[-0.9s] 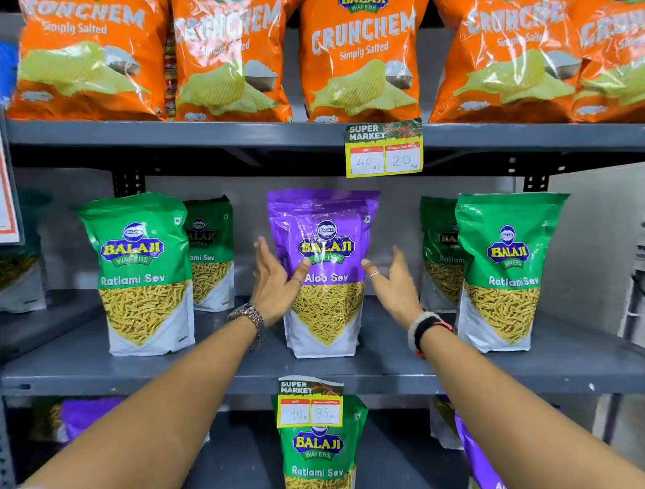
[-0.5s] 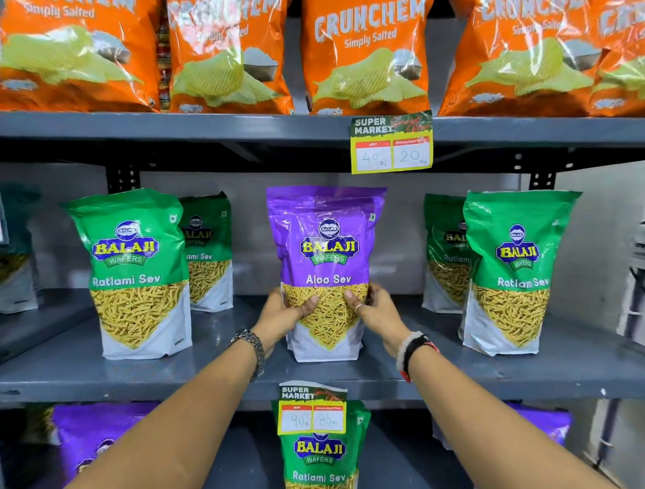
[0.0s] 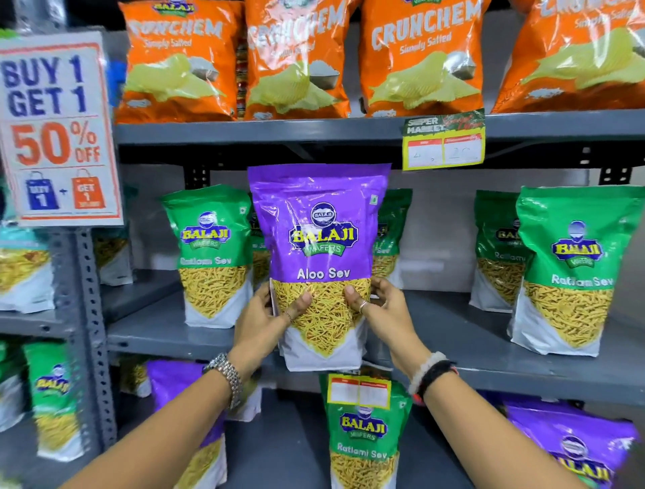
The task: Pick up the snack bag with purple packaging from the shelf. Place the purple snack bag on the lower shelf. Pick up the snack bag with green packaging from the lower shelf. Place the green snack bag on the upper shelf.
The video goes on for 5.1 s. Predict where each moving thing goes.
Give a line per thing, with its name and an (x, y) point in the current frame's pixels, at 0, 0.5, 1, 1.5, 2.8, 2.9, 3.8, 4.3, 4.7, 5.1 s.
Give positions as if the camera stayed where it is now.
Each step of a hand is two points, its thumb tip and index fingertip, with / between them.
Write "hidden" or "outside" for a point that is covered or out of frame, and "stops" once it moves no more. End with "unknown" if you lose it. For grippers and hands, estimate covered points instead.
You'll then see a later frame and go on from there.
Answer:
purple Balaji Aloo Sev bag: (321, 267) (260, 367) (271, 436) (275, 427) (278, 434) stops
green Balaji Ratlami Sev bag: (365, 440) (365, 440) (365, 440) (365, 440) (394, 465) (410, 479) (459, 276) (424, 267) (395, 262) (379, 260)
left hand: (312, 298)/(298, 282) (246, 411)/(230, 386) (261, 469)/(248, 442) (266, 458)/(254, 437) outside/(361, 481) outside (438, 319)/(418, 308) (428, 330)/(396, 300) (392, 322)/(370, 299) (367, 321)/(355, 297)
right hand: (344, 288)/(354, 279) (284, 405)/(295, 384) (275, 466)/(297, 446) (284, 453)/(301, 439) outside outside (477, 335)/(482, 316) (441, 321)/(448, 305) (411, 325)/(418, 304) (391, 319)/(401, 299)

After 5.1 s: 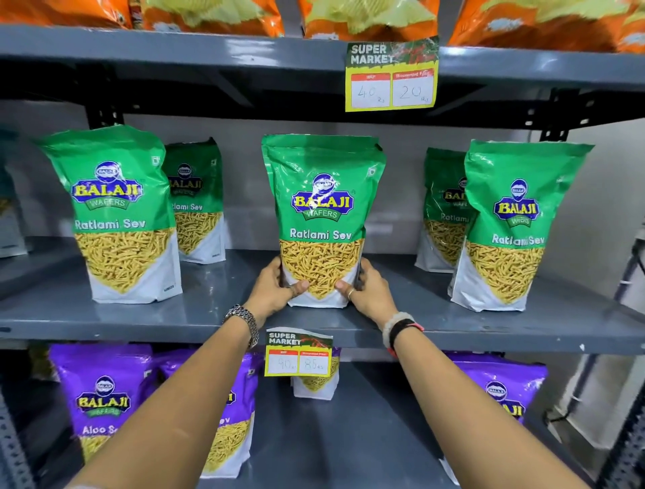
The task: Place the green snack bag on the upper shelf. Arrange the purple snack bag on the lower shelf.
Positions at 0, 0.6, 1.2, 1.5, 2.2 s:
purple Balaji Aloo Sev bag: (222, 413) (222, 413) (222, 413) (222, 413) (290, 405)
green Balaji Ratlami Sev bag: (322, 222) (323, 236) stops
left hand: (308, 288)/(297, 263) (269, 323)/(258, 304) (195, 442)/(182, 424) (196, 465)/(184, 441) (281, 458)/(269, 433)
right hand: (334, 285)/(345, 263) (374, 318)/(372, 304) (272, 434)/(285, 409) (234, 450)/(249, 426) (320, 452)/(325, 438)

